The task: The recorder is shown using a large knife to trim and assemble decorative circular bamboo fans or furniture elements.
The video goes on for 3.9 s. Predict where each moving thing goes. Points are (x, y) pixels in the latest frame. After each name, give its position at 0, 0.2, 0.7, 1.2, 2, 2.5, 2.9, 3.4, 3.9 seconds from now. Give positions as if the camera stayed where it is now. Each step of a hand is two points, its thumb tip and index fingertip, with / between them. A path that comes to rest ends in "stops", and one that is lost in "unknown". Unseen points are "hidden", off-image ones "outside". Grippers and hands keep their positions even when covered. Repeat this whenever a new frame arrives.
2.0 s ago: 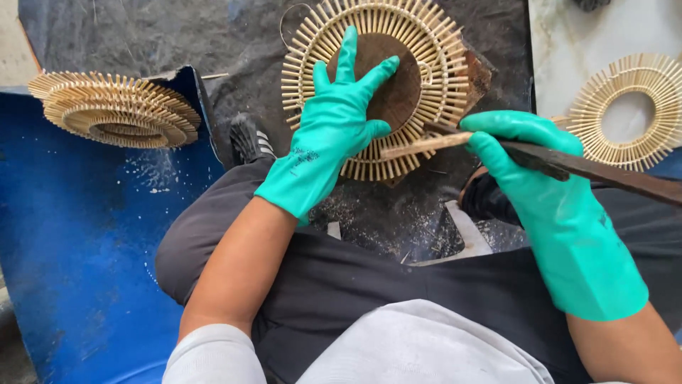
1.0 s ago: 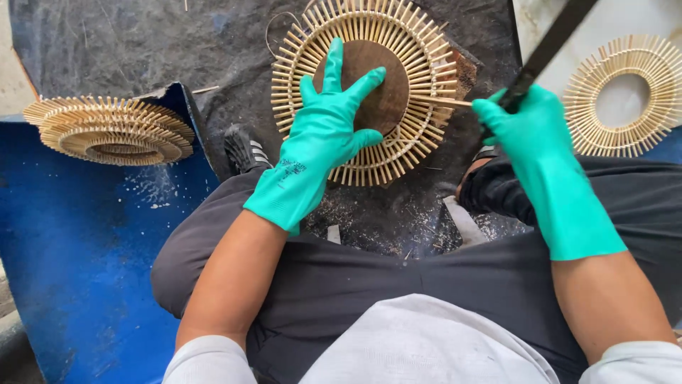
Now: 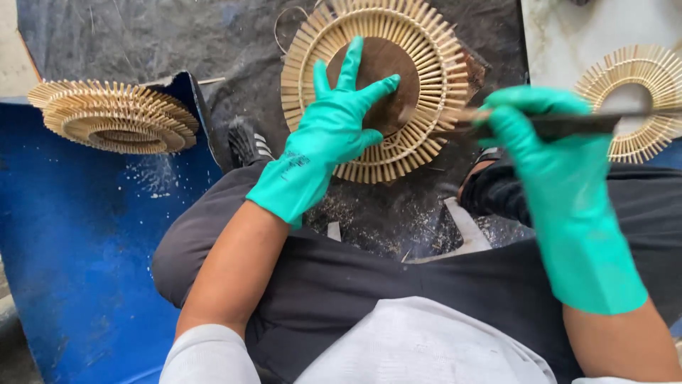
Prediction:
large dark knife: (581, 124) (583, 72) (550, 71) (567, 112) (536, 69) (533, 65) (589, 87) (588, 84) (531, 65)
flat bamboo stick: (480, 114) (508, 93) (487, 104) (475, 108) (478, 101) (481, 94) (494, 94) (494, 86) (478, 94)
left hand: (372, 143)/(392, 80) (385, 139)/(386, 72) (385, 142)/(385, 73) (377, 145)/(387, 78) (382, 143)/(383, 68) (382, 141)/(380, 68) (379, 142)/(381, 68) (369, 140)/(387, 75) (383, 141)/(379, 65)
right hand: (494, 115)/(496, 102) (518, 93)/(522, 89) (496, 104)/(504, 108) (492, 106)/(490, 98) (487, 98)/(496, 100) (491, 90)/(500, 92) (504, 95)/(504, 91) (510, 81)/(513, 74) (486, 92)/(494, 97)

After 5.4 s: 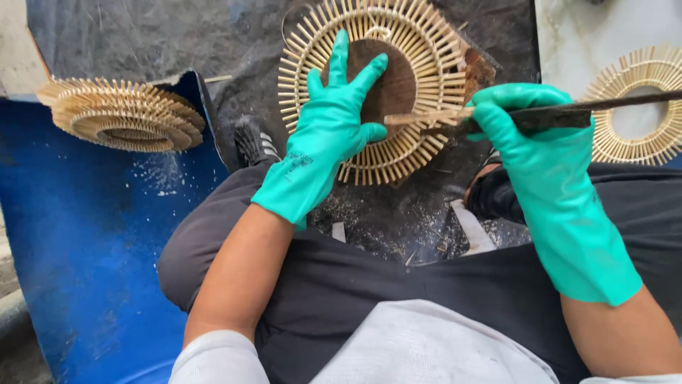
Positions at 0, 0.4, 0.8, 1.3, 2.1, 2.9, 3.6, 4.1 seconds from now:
large dark knife: (559, 115) (580, 101) (553, 62) (573, 100) (590, 93) (566, 68) (580, 97) (547, 64)
flat bamboo stick: (465, 113) (479, 102) (491, 95) (476, 96) (489, 97) (495, 102) (478, 102) (484, 103)
left hand: (379, 139)/(385, 59) (360, 137)/(391, 83) (385, 141)/(385, 60) (378, 139)/(389, 62) (361, 136)/(398, 93) (383, 141)/(394, 69) (382, 143)/(402, 77) (389, 144)/(394, 67)
right hand: (486, 108)/(489, 101) (500, 98)/(505, 93) (506, 90)/(517, 94) (491, 91)/(489, 96) (509, 91)/(514, 83) (505, 100)/(510, 104) (500, 97)/(502, 89) (494, 98)/(503, 102)

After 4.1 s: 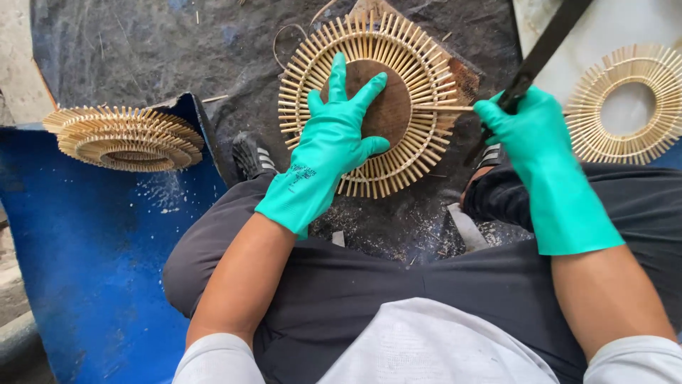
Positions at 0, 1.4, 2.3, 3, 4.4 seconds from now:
large dark knife: (530, 69) (526, 68) (554, 80) (513, 63) (554, 63)
flat bamboo stick: (472, 109) (474, 109) (500, 95) (470, 98) (463, 78)
left hand: (382, 152)/(383, 78) (374, 158)/(388, 90) (379, 152)/(379, 85) (372, 156)/(380, 88) (358, 152)/(378, 91)
right hand: (481, 104)/(490, 107) (484, 103)/(496, 106) (507, 93)/(513, 91) (476, 93)/(488, 92) (486, 71)/(487, 69)

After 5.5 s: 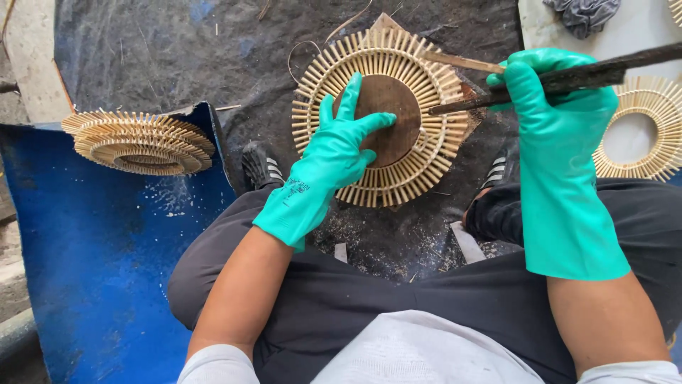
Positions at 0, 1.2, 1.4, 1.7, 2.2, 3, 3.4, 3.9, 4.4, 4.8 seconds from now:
bamboo spoke ring on a round wooden core: (380, 118) (375, 138) (370, 139) (445, 128) (524, 144) (341, 143) (328, 148) (335, 152) (335, 141) (334, 139)
large dark knife: (581, 77) (502, 104) (441, 97) (494, 113) (538, 120) (664, 141) (512, 213) (473, 216) (469, 207) (465, 202)
flat bamboo stick: (497, 68) (447, 166) stops
left hand: (367, 159)/(390, 120) (289, 121)/(298, 131) (284, 112)/(310, 128) (418, 154)/(430, 109) (490, 152)/(490, 107) (367, 163)/(343, 100) (356, 184)/(344, 104) (368, 178)/(353, 110) (365, 180)/(361, 104) (368, 174)/(366, 109)
right hand: (513, 70)/(523, 64) (470, 117)/(471, 126) (423, 126)/(437, 131) (478, 98)/(466, 107) (569, 106)/(533, 108) outside (511, 188)/(526, 146) (475, 191)/(461, 174) (467, 178)/(453, 161) (461, 173)/(447, 159)

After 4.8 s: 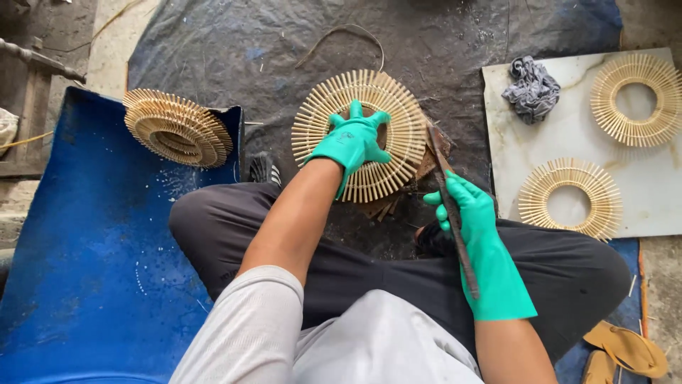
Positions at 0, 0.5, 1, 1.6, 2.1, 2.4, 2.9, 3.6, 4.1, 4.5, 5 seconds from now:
bamboo spoke ring on a round wooden core: (360, 135) (360, 134) (360, 138) (357, 133) (359, 133) (358, 132) (356, 128) (358, 128) (341, 130) (345, 127) (348, 132)
large dark knife: (452, 209) (450, 210) (446, 211) (446, 209) (445, 209) (448, 207) (444, 208) (444, 209) (416, 214) (420, 207) (427, 211)
left hand: (380, 166)/(387, 121) (383, 162)/(382, 111) (383, 161)/(386, 117) (381, 161)/(382, 110) (382, 154)/(386, 114) (380, 155)/(380, 108) (381, 153)/(384, 111) (373, 162)/(384, 108) (370, 153)/(369, 112) (370, 154)/(372, 110) (372, 158)/(370, 109)
right hand: (451, 181)/(442, 174) (453, 183)/(443, 179) (446, 184)/(438, 180) (449, 182)/(440, 181) (447, 181)/(440, 178) (450, 180)/(442, 177) (446, 182)/(439, 176) (445, 182)/(438, 180) (423, 181)/(417, 173) (427, 178)/(421, 170) (431, 180)/(425, 173)

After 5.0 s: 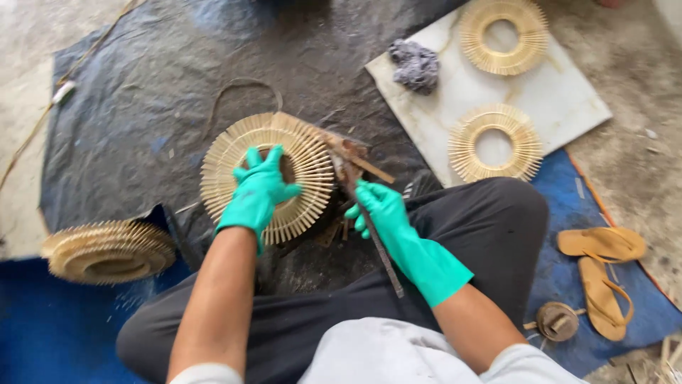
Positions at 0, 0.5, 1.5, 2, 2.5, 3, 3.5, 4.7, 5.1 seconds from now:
bamboo spoke ring on a round wooden core: (267, 178) (277, 170) (279, 170) (277, 168) (279, 170) stops
large dark knife: (370, 219) (382, 217) stops
left hand: (300, 192)/(280, 148) (306, 188)/(283, 141) (305, 192)/(288, 141) (306, 187)/(293, 143) (307, 194)/(288, 140) (307, 187)/(295, 143) (310, 181)/(300, 148) (310, 186)/(290, 138) (310, 184)/(293, 142)
right hand: (358, 189)/(353, 184) (368, 188)/(363, 184) (371, 188)/(367, 186) stops

